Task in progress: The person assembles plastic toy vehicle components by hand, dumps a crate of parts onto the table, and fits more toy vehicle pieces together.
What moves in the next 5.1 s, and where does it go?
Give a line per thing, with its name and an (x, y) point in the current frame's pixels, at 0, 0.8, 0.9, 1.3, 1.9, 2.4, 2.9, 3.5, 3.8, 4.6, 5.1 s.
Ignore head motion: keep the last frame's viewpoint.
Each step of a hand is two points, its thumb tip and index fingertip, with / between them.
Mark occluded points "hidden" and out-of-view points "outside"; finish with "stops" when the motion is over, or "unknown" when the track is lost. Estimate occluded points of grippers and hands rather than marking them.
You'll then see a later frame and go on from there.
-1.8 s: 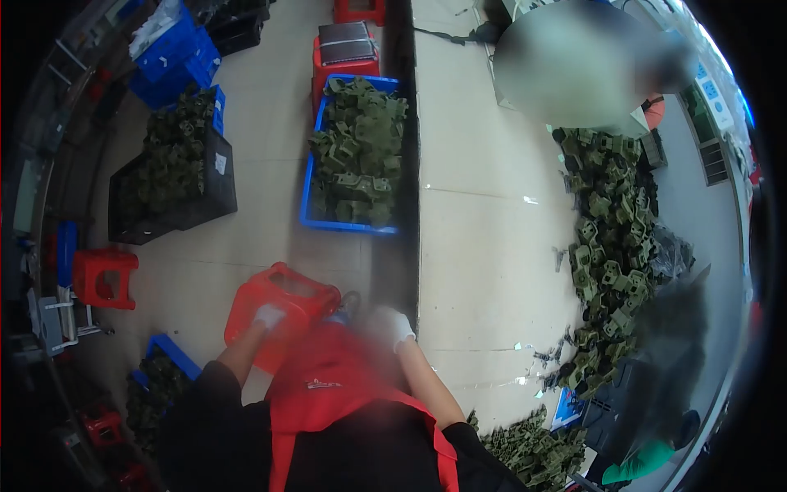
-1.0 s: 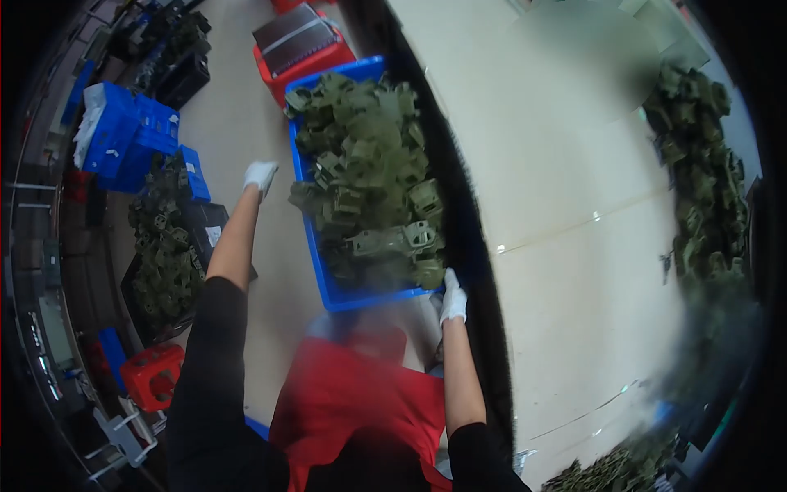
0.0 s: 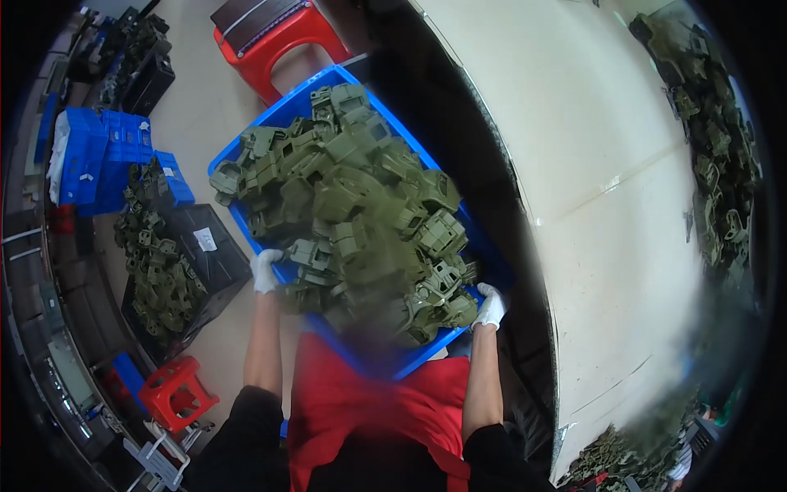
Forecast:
blue plastic crate: (350, 224) (271, 426) (326, 478) (620, 428) hidden hidden (739, 264) hidden hidden (729, 322) outside
load of green toy vehicle parts: (350, 215) (179, 341) (210, 367) (554, 258) (654, 217) stops
left hand: (274, 255)/(274, 249) (87, 383)/(90, 378) (81, 407)/(85, 404) unknown
right hand: (479, 286)/(479, 281) (526, 424)/(529, 405) (570, 443)/(570, 425) (631, 398)/(621, 390) unknown

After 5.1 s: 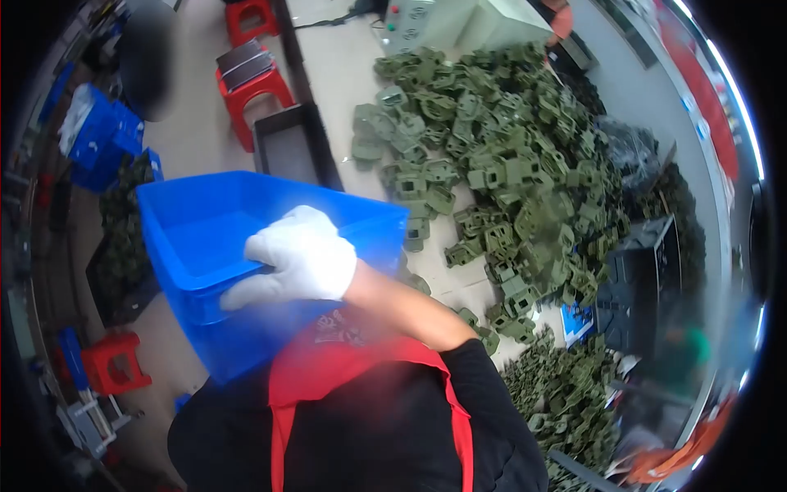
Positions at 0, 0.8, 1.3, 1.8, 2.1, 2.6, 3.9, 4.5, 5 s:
red plastic stool: hidden (272, 312) (272, 312) (272, 312) (272, 312) (300, 298) hidden hidden hidden
blue plastic crate: (264, 258) (204, 162) (277, 154) (290, 168) (275, 167) (292, 190) stops
green toy vehicle body: hidden hidden hidden hidden hidden (400, 276) (400, 276) (430, 268) (427, 273)
left hand: (268, 243)/(249, 213) (225, 247)/(207, 223) (252, 212)/(251, 206) (259, 220)/(261, 215) (250, 198)/(244, 205) (361, 349)/(355, 340) (367, 362)/(370, 355) (433, 301)/(443, 277) (469, 339)/(483, 323)
right hand: (237, 306)/(275, 267) (219, 224)/(213, 223) (266, 235)/(266, 237) (313, 291)/(313, 290) (334, 301)/(332, 305) (383, 387)/(384, 387) (432, 435)/(443, 434) outside outside

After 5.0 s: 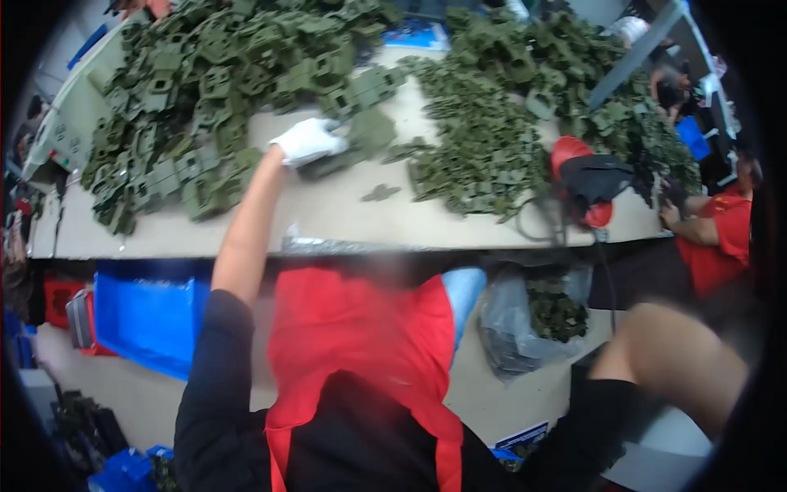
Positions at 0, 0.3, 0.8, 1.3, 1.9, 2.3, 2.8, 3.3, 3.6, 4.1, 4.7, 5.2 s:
green toy vehicle body: (348, 144) (348, 151) (306, 175) (243, 221) (328, 233) (348, 231) (366, 238) (375, 184) (332, 227) (246, 276) (298, 274) (335, 174)
flat green toy chassis: hidden hidden (316, 213) (329, 137) (315, 150) stops
small green plastic piece: (380, 193) (380, 193) (380, 193) (378, 193) (375, 192) (391, 209) (386, 221) (398, 162) (353, 202) (265, 237) (301, 217) hidden
left hand: (344, 148)/(337, 128) (328, 164)/(337, 147) (314, 219)/(278, 158) (257, 257)/(249, 198) (336, 222)/(337, 201) (355, 226)/(347, 190) (386, 254)/(369, 213) (392, 198)/(373, 161) (344, 251)/(326, 204) (246, 275)/(247, 231) (281, 243)/(320, 237) (335, 165)/(348, 158)
right hand: (703, 224)/(708, 166) (403, 193)/(411, 172) (325, 214)/(323, 197) (333, 175)/(345, 178) (378, 202)/(374, 187) (394, 224)/(383, 194) (388, 227)/(394, 215) (396, 163)/(407, 163) (351, 207)/(362, 207) (278, 247)/(284, 226) (443, 200)/(435, 179) (423, 183)/(421, 177)

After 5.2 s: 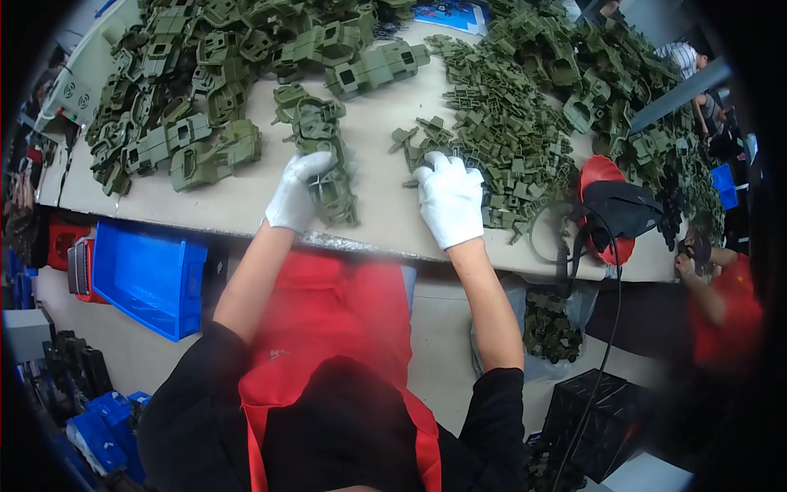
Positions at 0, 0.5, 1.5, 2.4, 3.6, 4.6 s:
green toy vehicle body: (325, 160) (301, 165) (286, 172) (267, 205) (264, 182) (337, 268)
flat green toy chassis: (293, 103) (293, 103) (293, 103) (338, 177) (292, 215) (331, 266)
small green plastic piece: (421, 172) (377, 176) (322, 192) hidden hidden hidden
left hand: (323, 151)/(342, 143) (305, 162)/(316, 149) (310, 193)/(310, 170) (240, 189)/(287, 187) (269, 188)/(289, 164) (327, 306)/(330, 244)
right hand: (425, 182)/(423, 176) (381, 181)/(387, 173) (327, 202)/(333, 197) (342, 162)/(364, 146) (305, 237)/(333, 192) (349, 300)/(351, 232)

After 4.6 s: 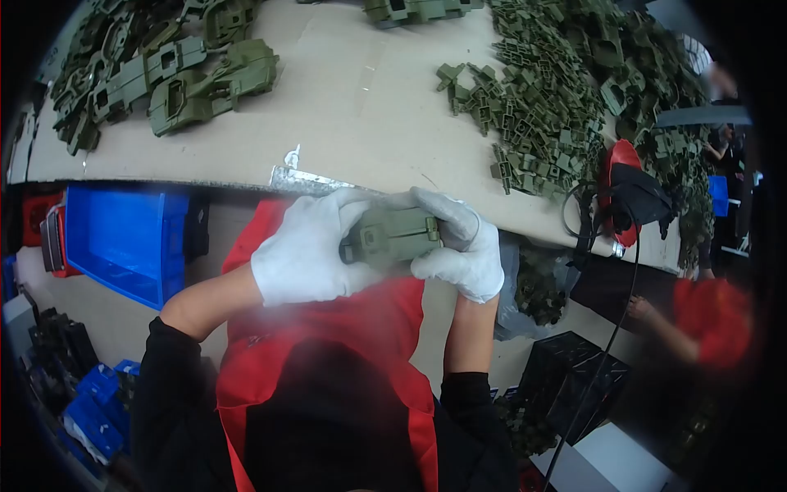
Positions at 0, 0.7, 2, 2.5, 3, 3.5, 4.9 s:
green toy vehicle body: (391, 236) (381, 260) (344, 289) (340, 282) (389, 255) (352, 261) (361, 245)
flat green toy chassis: (393, 239) (381, 261) (346, 291) (341, 283) (387, 254) (351, 263) (367, 248)
left hand: (375, 283)/(377, 204) (385, 301)/(367, 251) (373, 305)/(370, 245) (373, 298)/(374, 254) (342, 292)/(345, 196) (357, 288)/(346, 223) (356, 278)/(394, 207)
right hand: (407, 277)/(413, 193) (385, 280)/(390, 208) (362, 280)/(383, 232) (372, 278)/(381, 235) (446, 280)/(456, 256) (365, 268)/(380, 235) (341, 283)/(365, 224)

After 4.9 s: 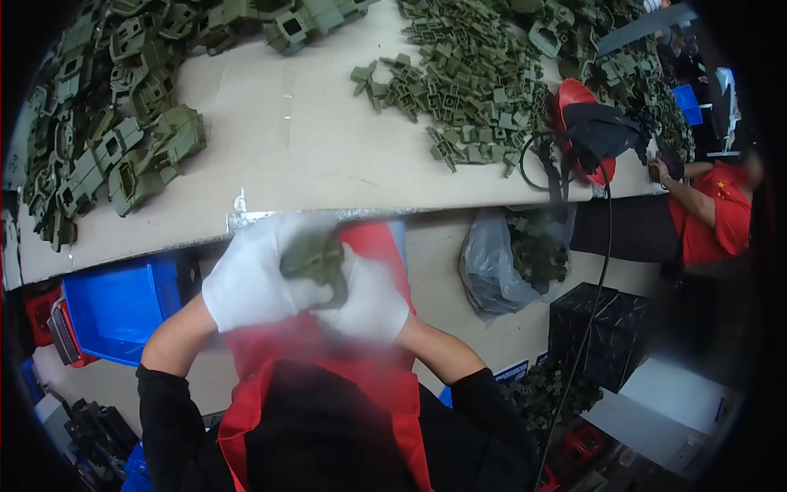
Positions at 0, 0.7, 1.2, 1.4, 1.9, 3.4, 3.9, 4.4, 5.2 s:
green toy vehicle body: (315, 264) (367, 232) (394, 212) (477, 53) (548, 62) hidden hidden hidden hidden
flat green toy chassis: (317, 267) (367, 235) (393, 215) (476, 56) (547, 64) hidden hidden hidden hidden
green toy vehicle body: (315, 18) (315, 18) (315, 18) (315, 18) (315, 18) (316, 26) (323, 128) (327, 164) (204, 199)
flat green toy chassis: hidden hidden hidden hidden hidden (312, 26) (319, 142) (320, 173) (335, 152)
left hand: (314, 297)/(330, 222) (324, 269)/(337, 215) (305, 271)/(293, 155) (288, 184)/(256, 135) (303, 189)/(286, 159) (281, 188)/(267, 162) (291, 186)/(290, 138) (263, 184)/(288, 158) (200, 267)/(207, 180)
right hand: (310, 304)/(318, 243) (375, 285)/(375, 183) (429, 222)/(430, 154) (538, 84)/(513, 78) (586, 87)/(580, 84) (356, 5)/outside (355, 154)/(331, 109) (352, 179)/(326, 130) (355, 198)/(344, 171)

